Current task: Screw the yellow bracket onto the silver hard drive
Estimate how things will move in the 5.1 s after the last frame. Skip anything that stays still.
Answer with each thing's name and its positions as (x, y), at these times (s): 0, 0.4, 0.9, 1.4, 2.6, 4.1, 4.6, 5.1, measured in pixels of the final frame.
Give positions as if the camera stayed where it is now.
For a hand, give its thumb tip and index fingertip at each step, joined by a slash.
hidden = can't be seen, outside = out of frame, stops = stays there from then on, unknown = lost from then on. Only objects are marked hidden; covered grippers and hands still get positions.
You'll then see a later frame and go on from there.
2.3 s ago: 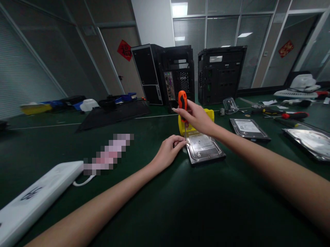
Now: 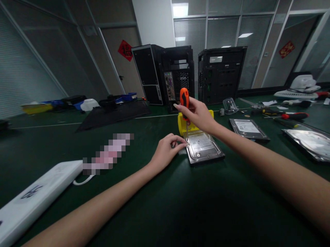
orange and black screwdriver: (185, 107) (185, 107) (185, 108) (186, 109) (190, 107) stops
tiny silver screw: hidden hidden hidden (175, 153) (187, 142) stops
left hand: (187, 144)/(187, 144) (187, 145)/(187, 144) (186, 144)/(186, 143) (174, 151)/(176, 147) (186, 143)/(188, 141) stops
right hand: (178, 108)/(181, 110) (178, 109)/(181, 111) (179, 108)/(182, 111) (179, 110)/(183, 112) (185, 104)/(185, 98) stops

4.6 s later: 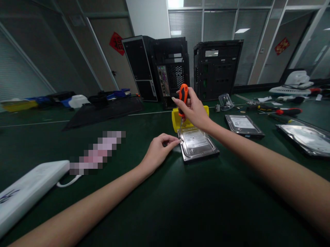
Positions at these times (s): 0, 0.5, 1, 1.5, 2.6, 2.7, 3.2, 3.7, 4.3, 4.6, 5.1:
orange and black screwdriver: (183, 104) (183, 103) (182, 105) (182, 105) (181, 105) (181, 105) (181, 105) (179, 106) (178, 106) stops
left hand: (180, 141)/(180, 141) (179, 141)/(180, 141) (180, 141)/(180, 141) (179, 141)/(180, 141) (180, 141)/(180, 141) (180, 141)/(181, 141) (181, 141)/(181, 141) (179, 140)/(180, 139) (182, 141)/(181, 141) (182, 141)/(181, 140) (173, 131)/(182, 137)
right hand: (176, 101)/(179, 95) (177, 100)/(179, 94) (176, 103)/(178, 97) (176, 103)/(179, 98) (175, 104)/(177, 96) (174, 104)/(177, 96) (174, 104)/(175, 95) (172, 106)/(174, 95) (170, 109)/(173, 85) (170, 110)/(166, 87) (172, 104)/(166, 90)

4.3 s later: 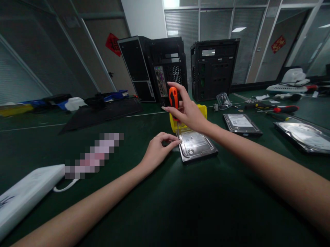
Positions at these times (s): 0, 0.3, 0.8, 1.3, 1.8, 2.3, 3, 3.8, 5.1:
orange and black screwdriver: (175, 106) (172, 108) (173, 108) (177, 108) (175, 108) (171, 108) (171, 108) (173, 108) (182, 109)
left hand: (180, 142)/(180, 141) (180, 142)/(180, 140) (171, 132)/(180, 138) (177, 137)/(180, 139) (178, 141)/(180, 141) (180, 142)/(180, 141) (178, 140)/(180, 140) (180, 142)/(181, 141) (179, 141)/(176, 151)
right hand: (167, 110)/(170, 86) (167, 111)/(162, 87) (168, 105)/(162, 91) (169, 110)/(172, 98) (169, 101)/(165, 98) (162, 106)/(164, 99) (162, 106)/(160, 98) (164, 103)/(167, 98) (170, 101)/(182, 103)

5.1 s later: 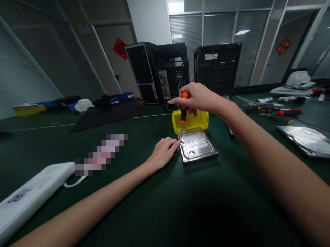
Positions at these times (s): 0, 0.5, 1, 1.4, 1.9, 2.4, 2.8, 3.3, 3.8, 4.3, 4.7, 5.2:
left hand: (180, 142)/(178, 151) (178, 140)/(181, 140) (181, 144)/(182, 143) (183, 142)/(182, 143) (182, 143)/(181, 143) (182, 143)/(182, 143) (182, 144)/(182, 142) (182, 144)/(182, 142) (182, 144)/(182, 143) (181, 141)/(184, 142) (182, 142)/(185, 142) (181, 143)/(184, 139)
right hand: (172, 104)/(184, 106) (179, 102)/(176, 102) (172, 104)/(179, 103) (177, 104)/(178, 98) (174, 107)/(175, 101) (174, 104)/(174, 98) (174, 104)/(173, 99) (175, 103)/(172, 100) (174, 103)/(171, 99) (169, 108)/(171, 104) (171, 106)/(169, 99) (174, 100)/(173, 94)

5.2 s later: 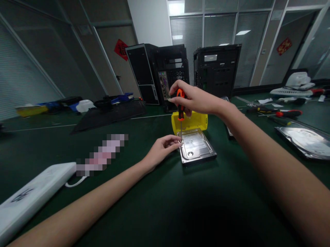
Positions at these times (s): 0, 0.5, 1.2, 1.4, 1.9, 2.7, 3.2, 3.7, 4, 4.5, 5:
orange and black screwdriver: (181, 109) (178, 114) (211, 97) (217, 96) (218, 106) (226, 101) (229, 99) (221, 105) (218, 105) (198, 102) (207, 104)
left hand: (180, 144)/(183, 140) (178, 140)/(180, 136) (181, 145)/(179, 145) (180, 144)/(179, 144) (175, 137)/(177, 142) (201, 124)/(199, 122) (202, 125)/(201, 122) (190, 141)/(192, 139) (189, 134)/(190, 135) (174, 140)/(175, 139) (177, 144)/(175, 142)
right hand: (173, 102)/(172, 96) (170, 108)/(169, 103) (202, 92)/(202, 88) (210, 89)/(208, 87) (213, 103)/(208, 101) (223, 97)/(215, 96) (225, 95)/(217, 94) (216, 103)/(209, 101) (213, 102)/(207, 100) (196, 101)/(187, 90) (197, 100)/(192, 98)

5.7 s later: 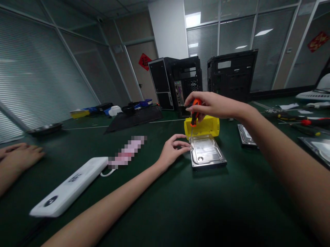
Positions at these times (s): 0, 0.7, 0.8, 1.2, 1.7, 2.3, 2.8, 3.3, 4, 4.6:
orange and black screwdriver: (194, 115) (191, 119) (190, 120) (189, 121) (191, 121) stops
left hand: (191, 148)/(187, 138) (192, 149)/(188, 138) (192, 149)/(189, 139) (193, 149)/(192, 140) (193, 149)/(193, 139) (185, 138)/(192, 139) (186, 140)/(190, 139) (187, 141)/(190, 142) (188, 143)/(190, 143) (191, 146)/(190, 154)
right hand: (191, 111)/(186, 108) (187, 117)/(182, 112) stops

